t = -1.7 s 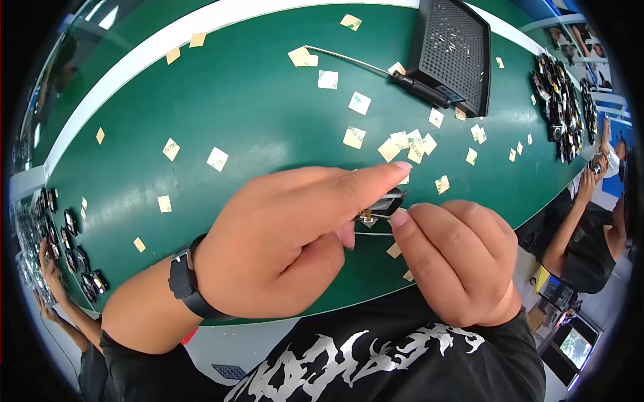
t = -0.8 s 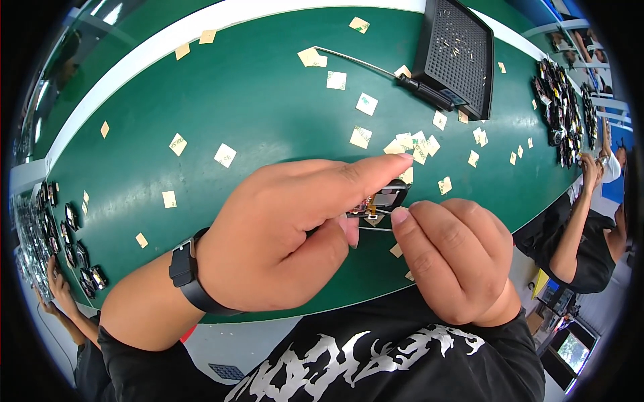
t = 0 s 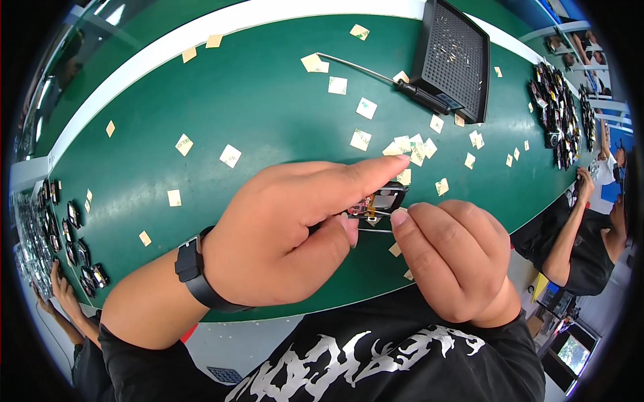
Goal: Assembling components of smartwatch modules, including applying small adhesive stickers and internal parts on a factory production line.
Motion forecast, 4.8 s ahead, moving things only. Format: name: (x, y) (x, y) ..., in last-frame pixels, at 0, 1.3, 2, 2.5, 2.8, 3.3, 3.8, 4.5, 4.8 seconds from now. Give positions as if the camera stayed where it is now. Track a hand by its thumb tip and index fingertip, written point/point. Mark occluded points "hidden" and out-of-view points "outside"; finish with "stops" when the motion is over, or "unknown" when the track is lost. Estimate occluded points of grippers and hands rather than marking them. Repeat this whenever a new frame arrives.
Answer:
black smartwatch module with red circuit board: (378, 200) (372, 196) (380, 205) (380, 202) (369, 201) (348, 211) (360, 285) outside (333, 363)
metal tweezers: (388, 223) (399, 235) (385, 229) (397, 223) (416, 224) (544, 155) (517, 180) (451, 227) (453, 262)
black smartwatch module with red circuit board: hidden hidden hidden hidden hidden hidden (533, 97) (441, 205) (442, 210)
left hand: (333, 214)/(401, 160) (341, 209)/(385, 160) (327, 215)/(398, 169) (325, 213)/(395, 170) (344, 214)/(390, 170) (335, 219)/(364, 191) (328, 317)/(384, 205) outside/(386, 395) (309, 383)/(343, 324)
right hand: (410, 227)/(410, 218) (417, 242)/(422, 225) (410, 234)/(408, 216) (421, 237)/(422, 217) (438, 230)/(440, 213) (537, 155)/(546, 146) (526, 101)/(531, 89) (438, 216)/(447, 198) (447, 224)/(461, 203)

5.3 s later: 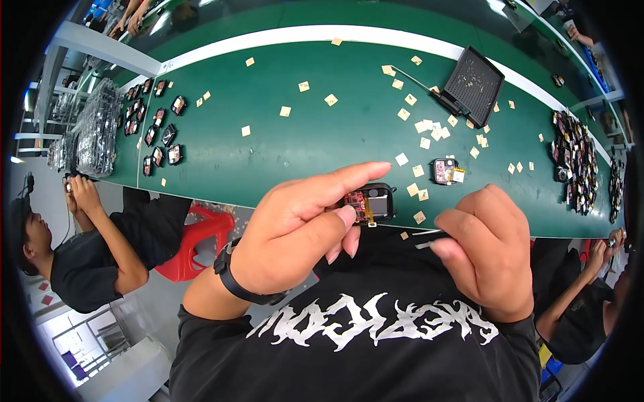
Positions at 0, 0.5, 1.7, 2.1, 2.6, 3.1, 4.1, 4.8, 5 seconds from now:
black smartwatch module with red circuit board: (368, 204) (364, 207) (374, 224) (375, 228) (377, 226) (386, 231) (379, 230) (374, 231) (373, 230)
metal tweezers: (432, 238) (405, 246) (392, 238) (388, 241) (389, 240) (403, 248) stops
left hand: (342, 211)/(380, 169) (336, 221)/(370, 175) (353, 221)/(382, 196) (354, 222)/(384, 199) (357, 221)/(385, 198) (365, 225)/(394, 205) (362, 232)/(388, 201) (356, 254)/(385, 197) (357, 250)/(380, 194)
right hand: (427, 253)/(447, 222) (421, 257)/(425, 228) (418, 246)/(417, 234) (416, 259)/(409, 235) (415, 260)/(410, 235) (427, 263)/(425, 241) (426, 260)/(422, 243) (420, 262)/(422, 241) (417, 258)/(421, 241)

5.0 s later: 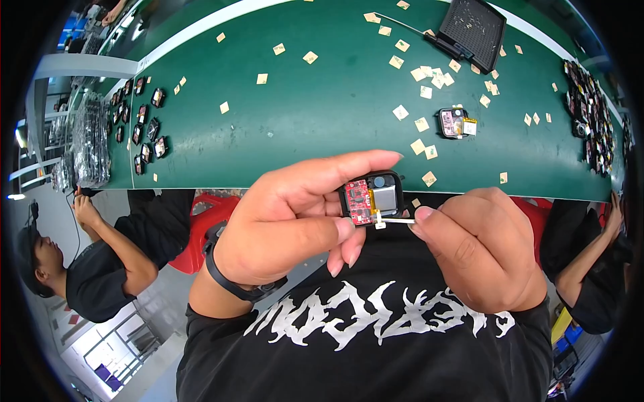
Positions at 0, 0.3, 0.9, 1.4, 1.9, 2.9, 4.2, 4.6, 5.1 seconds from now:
black smartwatch module with red circuit board: (371, 199) (368, 194) (364, 200) (370, 205) (376, 212) (370, 211) stops
metal tweezers: (406, 221) (407, 220) (401, 225) (396, 222) (399, 229) stops
left hand: (352, 226)/(378, 155) (346, 221)/(370, 153) (348, 226)/(370, 161) (353, 231)/(376, 167) (352, 239)/(377, 177) stops
right hand: (429, 231)/(431, 210) (436, 222)/(433, 215) (430, 229)/(430, 215) (430, 236)/(423, 213) (434, 243)/(431, 227) (427, 246)/(420, 230) (419, 244)/(417, 228) (421, 242)/(420, 232) (413, 240)/(414, 229)

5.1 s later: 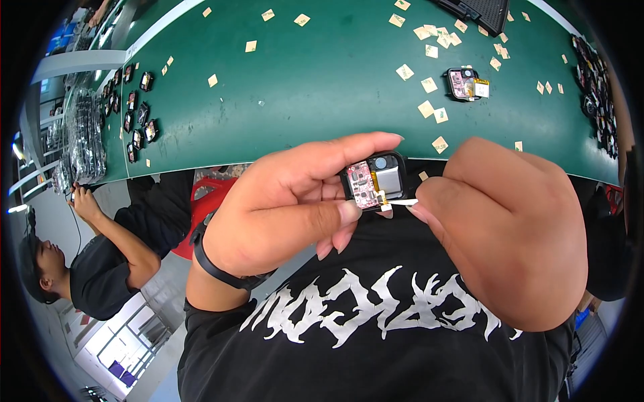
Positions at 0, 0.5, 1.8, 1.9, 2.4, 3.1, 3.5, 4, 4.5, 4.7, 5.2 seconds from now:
black smartwatch module with red circuit board: (375, 182) (380, 188) (375, 202) (373, 202) (376, 202) (371, 200) (369, 199) (367, 199) (374, 210) stops
metal tweezers: (406, 202) (407, 208) (401, 219) (399, 219) (401, 221) (397, 217) (399, 217) (394, 220) (397, 227) stops
left hand: (351, 211)/(375, 141) (354, 215)/(381, 147) (348, 225)/(393, 168) (348, 226)/(393, 168) (349, 228)/(389, 166) (351, 228)/(378, 160) (347, 224)/(377, 157) (347, 225)/(377, 158) (343, 233)/(381, 172) stops
right hand: (426, 212)/(428, 198) (432, 217)/(435, 206) (431, 231)/(431, 212) (431, 230)/(431, 212) (426, 231)/(431, 214) (428, 235)/(429, 216) (431, 233)/(428, 214) (426, 240)/(420, 212) (433, 249)/(424, 219) (435, 251)/(425, 221) (436, 254)/(430, 219)

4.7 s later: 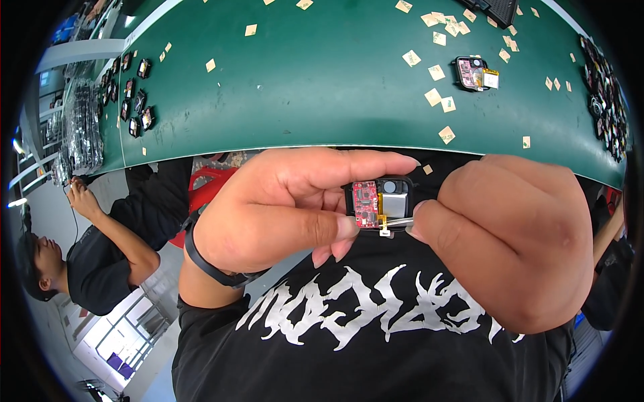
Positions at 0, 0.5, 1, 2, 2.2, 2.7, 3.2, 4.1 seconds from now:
black smartwatch module with red circuit board: (379, 203) (380, 200) (382, 196) (375, 190) (372, 189) (361, 173) (369, 169) (145, 100)
metal tweezers: (404, 222) (407, 221) (411, 219) (399, 206) (435, 195) (465, 146) (492, 105) hidden
left hand: (346, 230)/(390, 162) (347, 227)/(391, 158) (356, 222)/(392, 154) (340, 221)/(386, 157) (344, 215)/(388, 150) (352, 184)/(373, 134) (321, 188)/(377, 123) (154, 99)/(152, 97)
right hand: (444, 248)/(435, 214) (444, 250)/(442, 212) (445, 248)/(444, 208) (441, 225)/(438, 201) (471, 216)/(473, 189) (486, 166)/(489, 147) (497, 118)/(500, 104) (477, 102)/(481, 62)

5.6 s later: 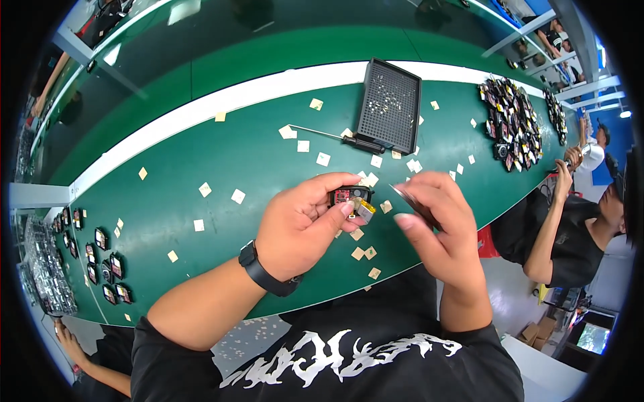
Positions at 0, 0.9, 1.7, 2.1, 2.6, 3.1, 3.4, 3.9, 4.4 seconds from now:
metal tweezers: (413, 203) (373, 208) (383, 208) (383, 203) (389, 199) (394, 196) (400, 181) (391, 170) (490, 142)
black smartwatch module with red circuit board: (351, 200) (344, 187) (340, 191) (339, 190) (342, 185) (342, 185) (343, 186) (346, 192) (339, 190)
small yellow adhesive backing paper: hidden hidden (363, 196) (389, 206) (388, 195) (391, 183) (399, 160) (384, 147) hidden
left hand: (350, 209)/(361, 178) (336, 189)/(348, 171) (342, 190)/(345, 178) (339, 190)/(340, 180) (345, 192)/(344, 180) (344, 192)/(346, 177) (346, 195)/(346, 178) (343, 195)/(348, 179) (342, 192)/(348, 171)
right hand: (402, 219)/(403, 191) (362, 216)/(378, 215) (365, 208)/(362, 190) (366, 206)/(367, 196) (361, 192)/(361, 181) (361, 192)/(362, 184) (357, 185)/(362, 183) (369, 186)/(377, 179) (488, 142)/(494, 124)

